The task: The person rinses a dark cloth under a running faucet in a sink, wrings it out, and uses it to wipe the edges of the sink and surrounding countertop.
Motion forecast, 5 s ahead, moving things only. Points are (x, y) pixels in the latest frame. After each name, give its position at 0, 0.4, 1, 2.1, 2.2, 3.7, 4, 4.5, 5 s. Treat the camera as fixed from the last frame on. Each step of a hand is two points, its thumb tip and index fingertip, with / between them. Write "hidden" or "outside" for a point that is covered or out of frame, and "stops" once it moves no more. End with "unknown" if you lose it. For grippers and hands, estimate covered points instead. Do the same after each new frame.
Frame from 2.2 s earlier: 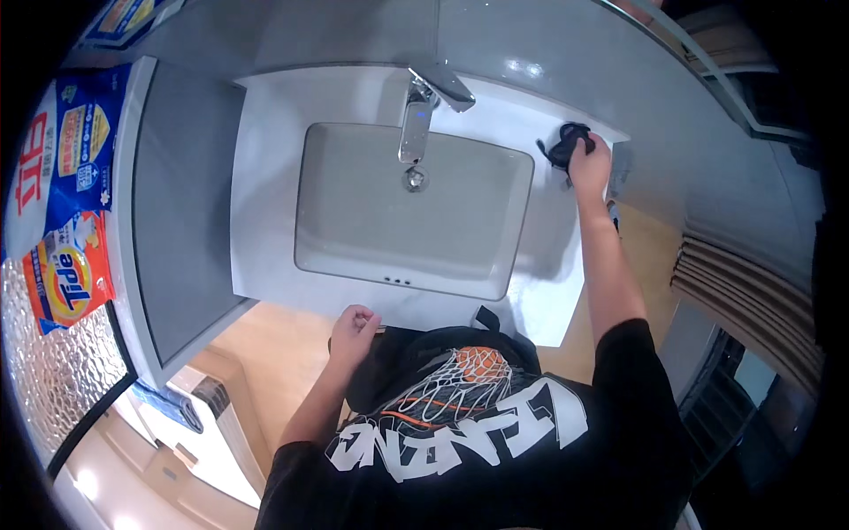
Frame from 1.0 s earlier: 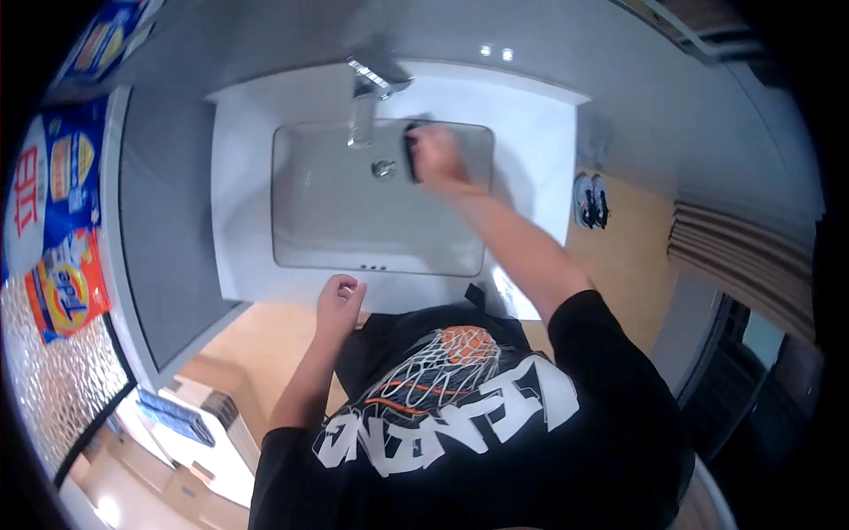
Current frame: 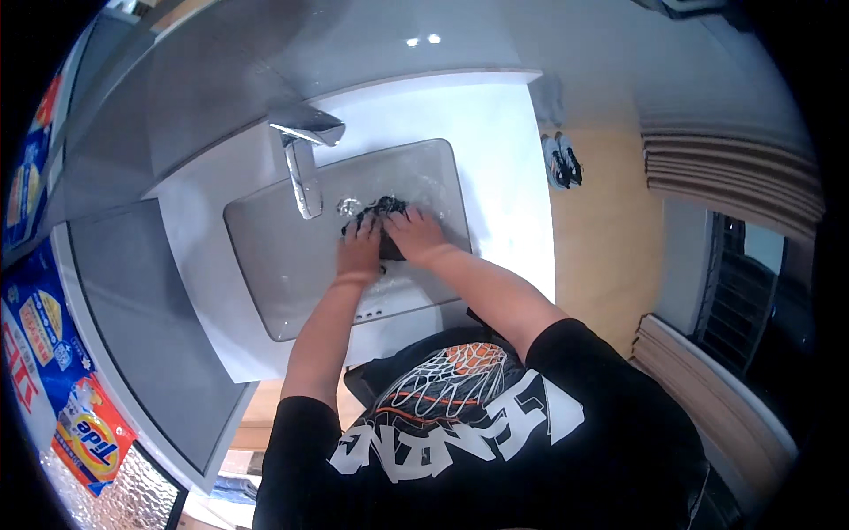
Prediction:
dark gray and purple cloth: (385, 228) (373, 242) (380, 228) (393, 232) (394, 234) (408, 227) (402, 208) (407, 217) (386, 235)
left hand: (374, 249)/(374, 225) (360, 235)/(375, 230) (366, 226)/(367, 224) (394, 251)/(382, 223) (387, 249)/(375, 223) (393, 233)/(395, 208) (392, 231)/(390, 223) (395, 228)/(389, 215) (374, 246)/(375, 241)
right hand: (399, 237)/(391, 225) (371, 225)/(387, 221) (390, 213)/(403, 206) (383, 217)/(377, 216) (384, 221)/(379, 217) (410, 256)/(413, 248) (404, 230)/(403, 212) (397, 257)/(397, 220) (390, 249)/(395, 237)

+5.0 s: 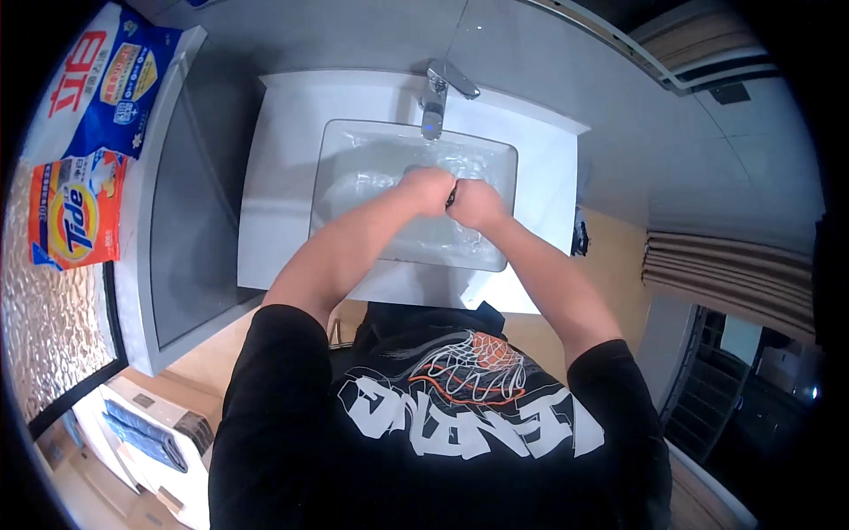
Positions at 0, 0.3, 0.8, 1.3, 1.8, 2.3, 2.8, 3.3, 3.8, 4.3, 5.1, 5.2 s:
dark gray and purple cloth: (451, 197) (448, 211) (540, 222) (593, 257) (606, 293) (607, 287) (604, 224) (529, 251) (537, 143) (527, 257) (500, 248) (483, 236)
left hand: (438, 203)/(439, 200) (440, 216)/(440, 213) (539, 250)/(529, 217) (593, 272)/(586, 243) (606, 294)/(602, 282) (604, 273)/(602, 266) (599, 194)/(583, 180) (528, 271)/(528, 244) (543, 158)/(541, 134) (537, 286)/(535, 257) (488, 250)/(492, 231) (463, 235)/(466, 217)
right hand: (452, 207)/(456, 203) (460, 215)/(459, 214) (542, 240)/(545, 211) (600, 252)/(596, 250) (618, 266)/(610, 242) (622, 274)/(618, 260) (635, 206)/(628, 201) (534, 272)/(537, 246) (545, 160)/(549, 137) (535, 286)/(541, 258) (507, 240)/(507, 233) (483, 226)/(484, 218)

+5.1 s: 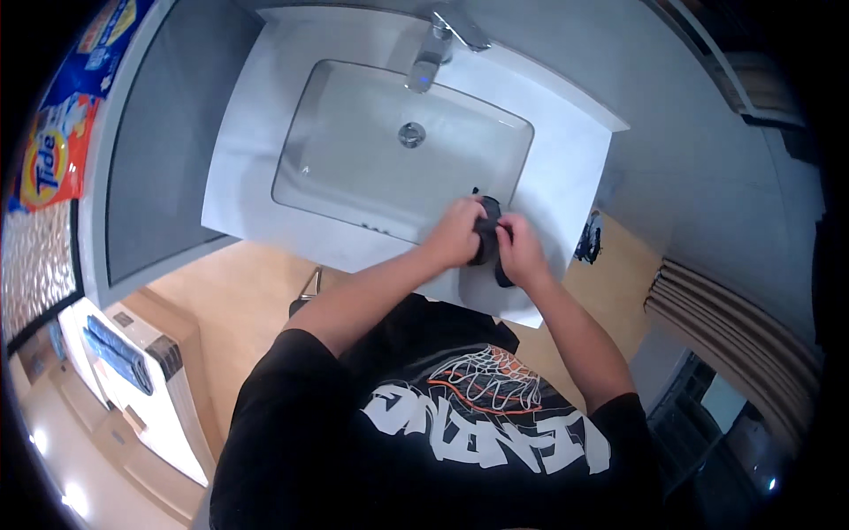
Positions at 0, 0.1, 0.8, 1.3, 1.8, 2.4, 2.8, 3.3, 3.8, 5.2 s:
dark gray and purple cloth: (490, 236) (473, 218) (434, 177) (445, 168) (435, 173) (432, 167) (419, 166) (423, 167) (430, 180) (545, 240)
left hand: (475, 234)/(485, 214) (451, 211)/(459, 191) (409, 176)/(408, 164) (428, 182)/(433, 167) (425, 158)/(431, 153) (419, 176)/(423, 167) (411, 161)/(418, 151) (432, 184)/(416, 182) (413, 170)/(422, 155) (529, 270)/(526, 248)
right hand: (499, 230)/(502, 221) (475, 206)/(479, 197) (431, 188)/(435, 167) (476, 158)/(463, 154) (431, 190)/(422, 188) (425, 179)/(436, 159) (406, 181)/(404, 185) (434, 161)/(436, 161) (424, 176)/(428, 172) (549, 243)/(567, 222)

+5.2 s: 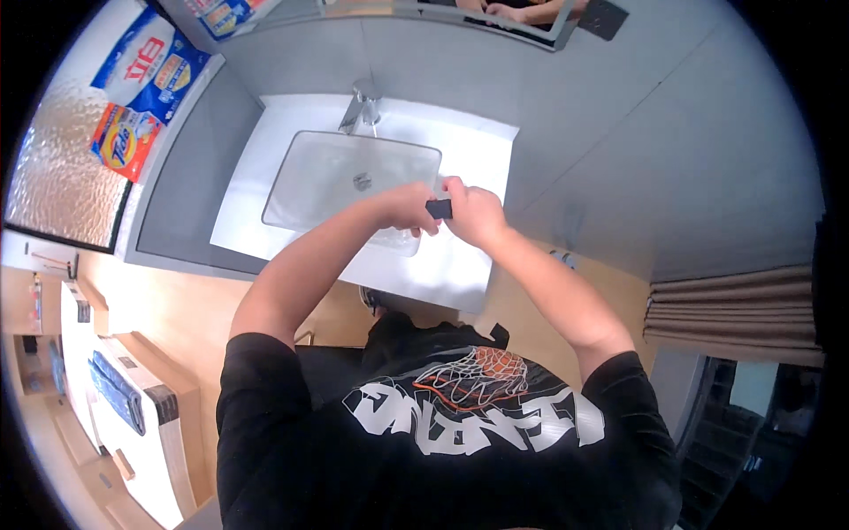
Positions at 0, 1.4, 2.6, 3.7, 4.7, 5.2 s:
dark gray and purple cloth: (439, 208) (331, 103) (537, 95) (483, 135) (472, 158) (449, 258)
left hand: (431, 233)/(430, 222) (326, 138)/(333, 112) (511, 13)/(519, 11) (433, 129)/(445, 121) (476, 179)/(480, 158) (448, 287)/(455, 257)
right hand: (445, 212)/(450, 189) (346, 106)/(338, 99) (553, 118)/(555, 73) (523, 178)/(524, 166) (482, 177)/(488, 156) (455, 279)/(464, 254)

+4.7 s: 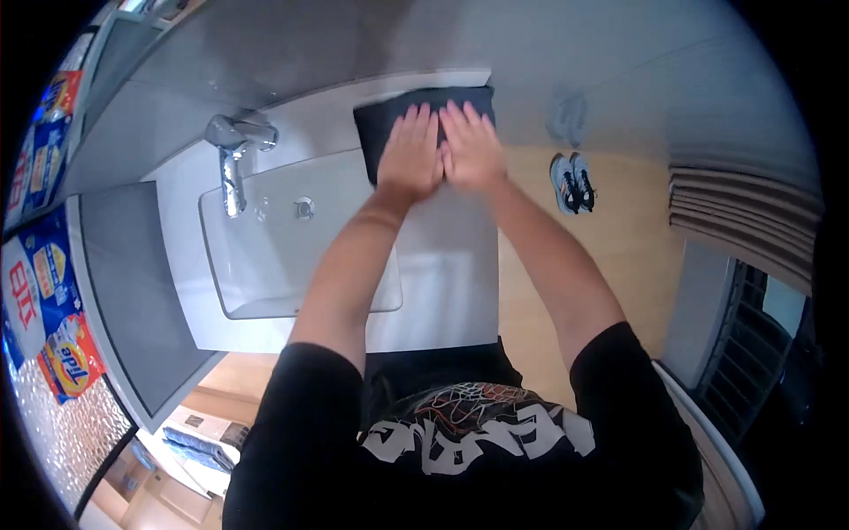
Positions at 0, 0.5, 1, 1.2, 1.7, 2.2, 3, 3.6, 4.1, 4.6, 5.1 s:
dark gray and purple cloth: (424, 130) (441, 276) (421, 115) (418, 112) (336, 138) (357, 133) (438, 115) (347, 122) (468, 225) (443, 133) (429, 223)
left hand: (441, 159)/(437, 125) (450, 310)/(448, 273) (439, 140)/(432, 105) (438, 138)/(432, 103) (321, 174)/(312, 140) (351, 178)/(336, 127) (324, 270)/(315, 242) (301, 298)/(291, 277) (325, 290)/(318, 269) (311, 313)/(302, 297) (372, 291)/(368, 262)
right hand: (449, 153)/(447, 119) (455, 300)/(457, 267) (440, 135)/(437, 104) (439, 134)/(439, 102) (324, 163)/(320, 131) (372, 139)/(369, 109) (420, 127)/(439, 98) (357, 137)/(347, 112) (471, 253)/(469, 223) (424, 142)/(441, 108) (424, 250)/(429, 237)

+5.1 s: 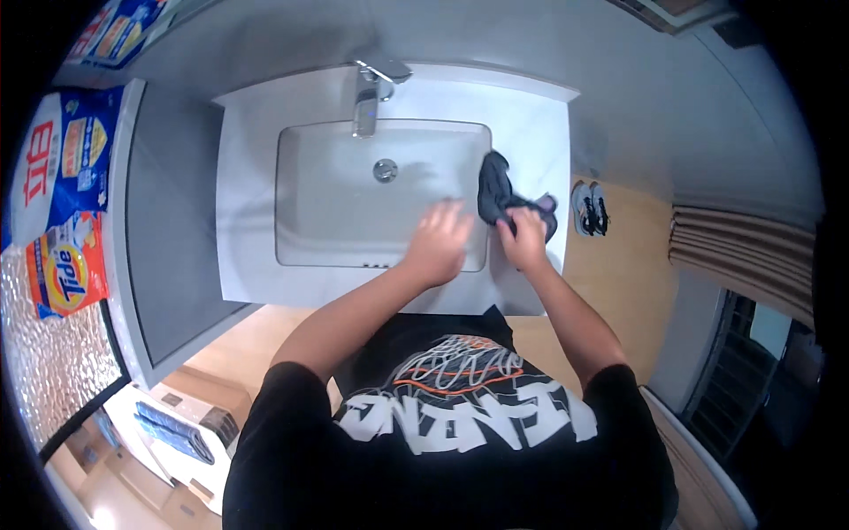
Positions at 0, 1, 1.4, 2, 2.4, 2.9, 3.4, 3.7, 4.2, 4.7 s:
dark gray and purple cloth: (511, 201) (440, 228) (400, 195) (401, 197) (369, 188) (419, 193) (393, 205) stops
left hand: (460, 249)/(465, 220) (384, 241)/(402, 225) (362, 219)/(366, 209) (381, 198)/(383, 198) (363, 173)/(383, 174) (378, 206)/(377, 188) (378, 221)/(379, 205) (398, 215)/(399, 191) (386, 184)/(388, 181) (387, 214)/(383, 211)
right hand: (503, 224)/(507, 214) (487, 235)/(481, 206) (428, 208)/(421, 186) (415, 202)/(421, 197) (367, 189)/(381, 202) (402, 222)/(400, 197) (401, 205)/(401, 204) (386, 193)/(393, 183) (410, 178)/(394, 185) (395, 208)/(399, 205)

